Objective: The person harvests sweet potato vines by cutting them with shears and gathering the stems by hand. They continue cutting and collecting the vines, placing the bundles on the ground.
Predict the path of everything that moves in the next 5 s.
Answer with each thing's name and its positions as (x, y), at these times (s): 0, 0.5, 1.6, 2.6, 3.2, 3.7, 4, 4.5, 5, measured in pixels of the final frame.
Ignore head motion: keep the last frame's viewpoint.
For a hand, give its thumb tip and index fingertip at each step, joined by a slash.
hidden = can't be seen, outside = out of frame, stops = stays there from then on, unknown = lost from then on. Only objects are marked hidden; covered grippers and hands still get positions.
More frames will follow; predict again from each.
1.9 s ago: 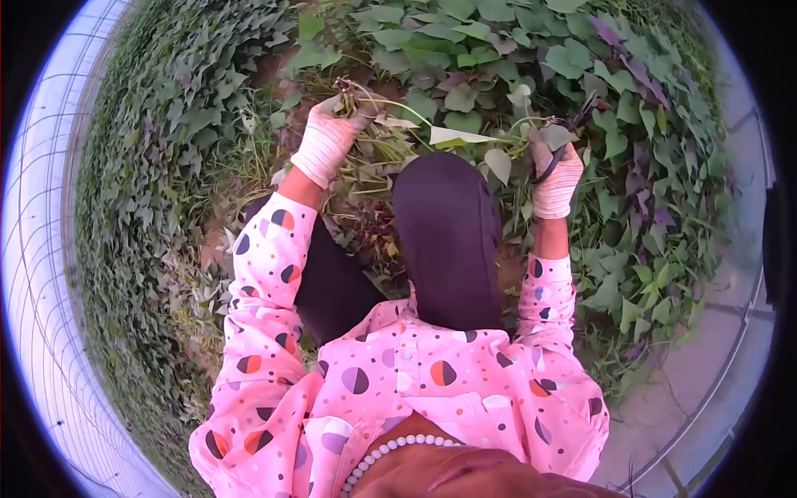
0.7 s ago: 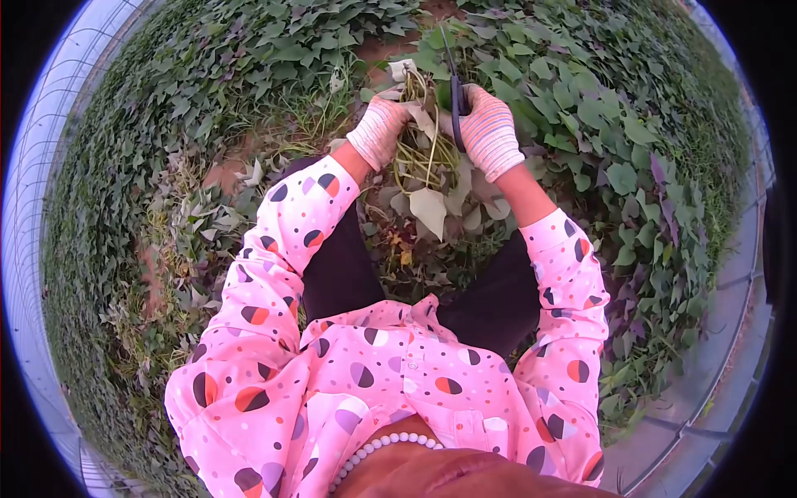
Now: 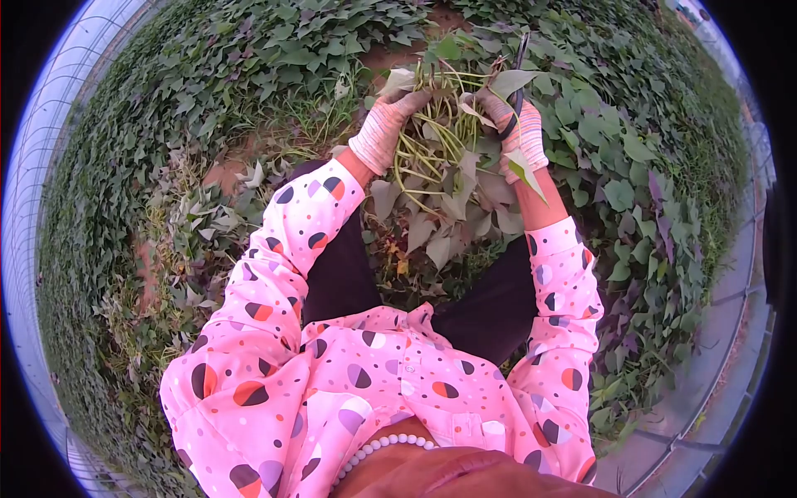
black shears: (517, 90) (498, 89) (581, 128) (643, 210) (582, 215) (557, 217) (538, 222) (524, 223) (535, 182)
bundle of sweet potato vines: (443, 149) (446, 141) (299, 111) (332, 153) hidden hidden hidden hidden hidden
left hand: (426, 94)/(436, 90) (440, 99)/(443, 93) (326, 59)/(327, 47) (349, 186)/(347, 177) (462, 171)/(475, 168) (458, 152)/(463, 148) (470, 153)/(485, 147) (509, 186)/(524, 175) (450, 189)/(459, 190)
right hand: (478, 92)/(481, 97) (462, 100)/(468, 98) (553, 122)/(547, 118) (626, 207)/(620, 203) (538, 162)/(541, 165) (551, 214)/(552, 218) (535, 220)/(542, 218) (527, 229)/(533, 221) (530, 187)/(536, 195)

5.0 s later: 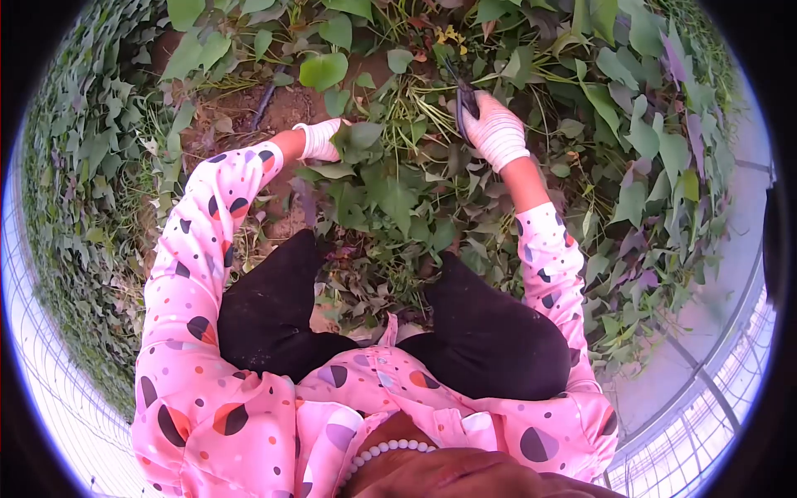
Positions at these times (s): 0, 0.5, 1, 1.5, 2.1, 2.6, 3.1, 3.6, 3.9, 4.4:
black shears: (462, 92) (446, 120) (438, 92) (441, 92) (442, 110) (434, 101) (496, 124) (539, 136) (554, 160) (518, 120)
bundle of sweet potato vines: (392, 143) (388, 140) (390, 147) (385, 141) (381, 133) (383, 149) (369, 135) (164, 152) (269, 135) (292, 132)
left hand: (342, 147)/(356, 134) (421, 78)/(420, 72) (410, 94)/(394, 87) (402, 93)/(390, 88) (368, 85)/(374, 83) (415, 101)/(396, 97) (355, 102)/(358, 96) (101, 129)/(122, 105) (234, 88)/(257, 81) (283, 92)/(307, 91)
right hand: (454, 110)/(473, 110) (434, 127)/(438, 131) (424, 81)/(431, 115) (425, 82)/(430, 115) (426, 101)/(435, 132) (420, 97)/(429, 117) (488, 102)/(474, 125) (540, 129)/(514, 141) (556, 150)/(534, 158) (508, 116)/(509, 131)

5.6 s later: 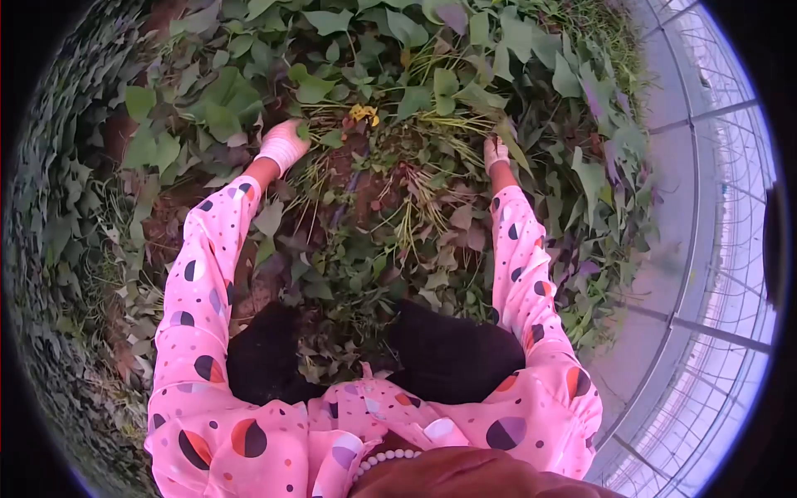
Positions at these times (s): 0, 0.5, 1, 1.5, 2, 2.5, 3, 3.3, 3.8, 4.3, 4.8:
black shears: hidden (461, 155) (413, 132) (436, 147) (417, 130) (421, 123) (420, 153) (422, 170) (449, 146) (448, 119) (425, 157)
bundle of sweet potato vines: (284, 168) (297, 197) (290, 157) (299, 139) (332, 109) (335, 112) (323, 123) (236, 146) (222, 190) (268, 190) (246, 192)
left hand: (307, 137)/(303, 127) (303, 187)/(305, 176) (301, 131)/(317, 107) (308, 137)/(320, 114) (358, 116)/(370, 101) (359, 114)/(366, 99) (335, 118)/(333, 104) (204, 152)/(200, 143) (189, 203)/(186, 192) (259, 227)/(274, 210) (245, 217)/(251, 202)
right hand: (483, 130)/(479, 123) (460, 140)/(449, 144) (406, 127)/(404, 138) (442, 135)/(428, 157) (416, 117)/(407, 143) (411, 113)/(402, 139) (414, 152)/(409, 166) (412, 161)/(411, 185) (447, 139)/(436, 163) (439, 114)/(433, 131) (425, 141)/(415, 174)

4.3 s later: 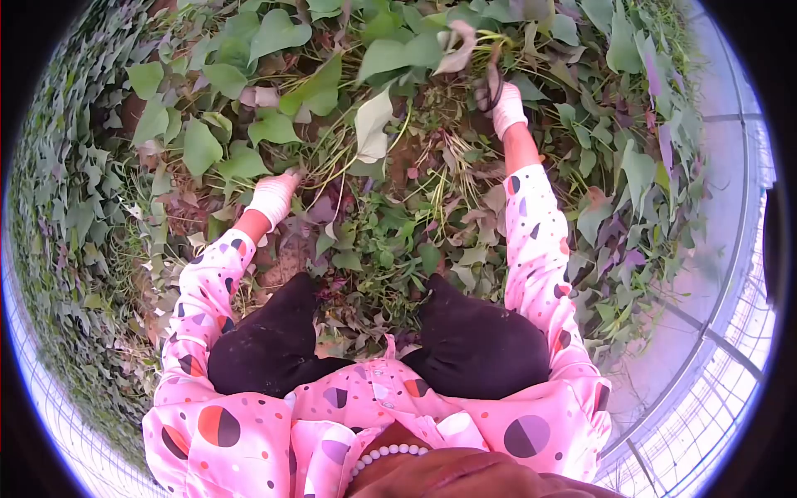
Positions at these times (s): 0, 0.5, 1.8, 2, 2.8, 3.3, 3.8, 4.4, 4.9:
black shears: (492, 80) (466, 121) (436, 70) (409, 70) (384, 156) (547, 233) (580, 261) (601, 282) hidden
bundle of sweet potato vines: (293, 156) (269, 159) (196, 137) (211, 139) (289, 192) (162, 377) (150, 328) (155, 301) (161, 308)
left hand: (283, 196)/(300, 177) (269, 186)/(274, 169) (131, 162)/(142, 165) (178, 152)/(185, 154) (346, 206)/(352, 167) (122, 336)/(104, 311) (176, 309)/(166, 289) (202, 288)/(202, 283) (228, 260)/(222, 240)
right hand: (482, 73)/(475, 91) (466, 103)/(455, 139) (433, 73)/(438, 69) (425, 76)/(424, 69) (370, 204)/(370, 193) (495, 256)/(484, 233) (586, 250)/(582, 238) (579, 289)/(569, 275) (529, 300)/(524, 295)

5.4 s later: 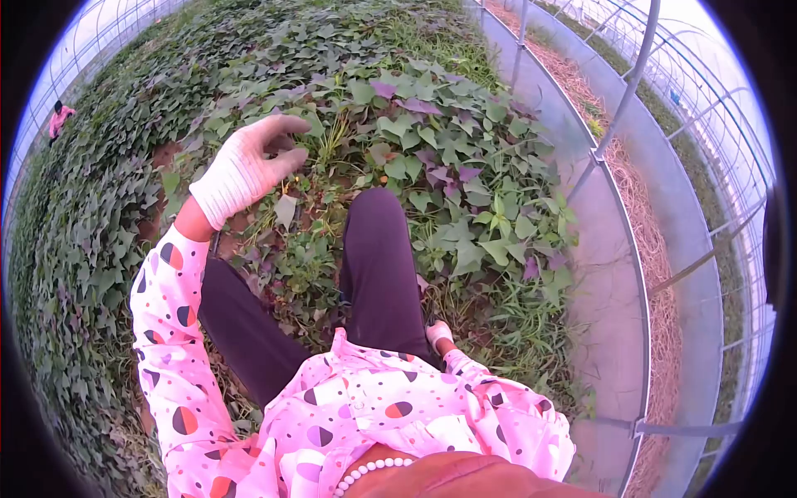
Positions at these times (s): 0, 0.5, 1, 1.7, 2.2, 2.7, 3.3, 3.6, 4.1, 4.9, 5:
black shears: hidden hidden (457, 305) (471, 285) (481, 271) (486, 260) (484, 264) (490, 270) (496, 282) (451, 207) (483, 225)
bundle of sweet potato vines: hidden hidden hidden hidden (501, 223) (504, 232) (487, 226) (487, 225) (488, 229) (418, 194) (396, 183)
left hand: (298, 160)/(305, 134) (469, 213)/(500, 187) (431, 124)/(450, 114) (431, 198)/(435, 186) (404, 189)/(410, 182) (481, 232)/(489, 233) (474, 238)/(476, 238) (474, 246)/(478, 240) (479, 256)/(480, 249) (392, 212)/(392, 207) (371, 184)/(367, 177)
right hand: (426, 325)/(432, 326) (426, 324)/(433, 326) (447, 307)/(450, 306) (521, 255)/(520, 260) (489, 264)/(472, 273) (492, 255)/(473, 263) (490, 258)/(471, 266) (498, 265)/(475, 274) (502, 277)/(487, 283) (446, 211)/(442, 213) (473, 224)/(469, 229)

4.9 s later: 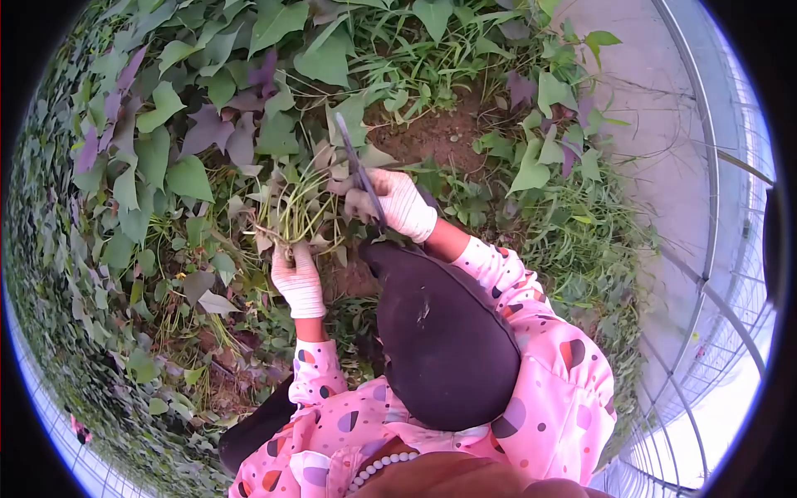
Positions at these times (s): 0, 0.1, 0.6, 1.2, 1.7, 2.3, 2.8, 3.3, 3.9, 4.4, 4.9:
black shears: (359, 172) (422, 138) (514, 144) (488, 140) (490, 142) (475, 110) (409, 187) (502, 169) (496, 158) (509, 149) (391, 181)
bundle of sweet potato vines: (299, 205) (261, 221) (257, 234) (312, 224) (314, 219) (327, 203) (357, 184) (352, 197) (355, 193) (350, 194) (361, 187)
left hand: (297, 242)/(289, 231) (243, 258)/(229, 249) (246, 269)/(240, 250) (331, 248)/(327, 252) (336, 243)/(326, 235) (342, 237)/(334, 218) (384, 222)/(385, 200) (372, 223)/(362, 215) (377, 220)/(367, 210) (374, 225)/(369, 216) (366, 206)/(365, 194)
right hand: (357, 193)/(353, 191) (408, 154)/(406, 157) (511, 149)/(503, 159) (487, 147)/(506, 152) (487, 143)/(495, 142) (471, 106)/(486, 104) (403, 204)/(404, 214) (496, 166)/(505, 179) (493, 160)/(500, 157) (523, 165)/(524, 159) (375, 212)/(376, 201)

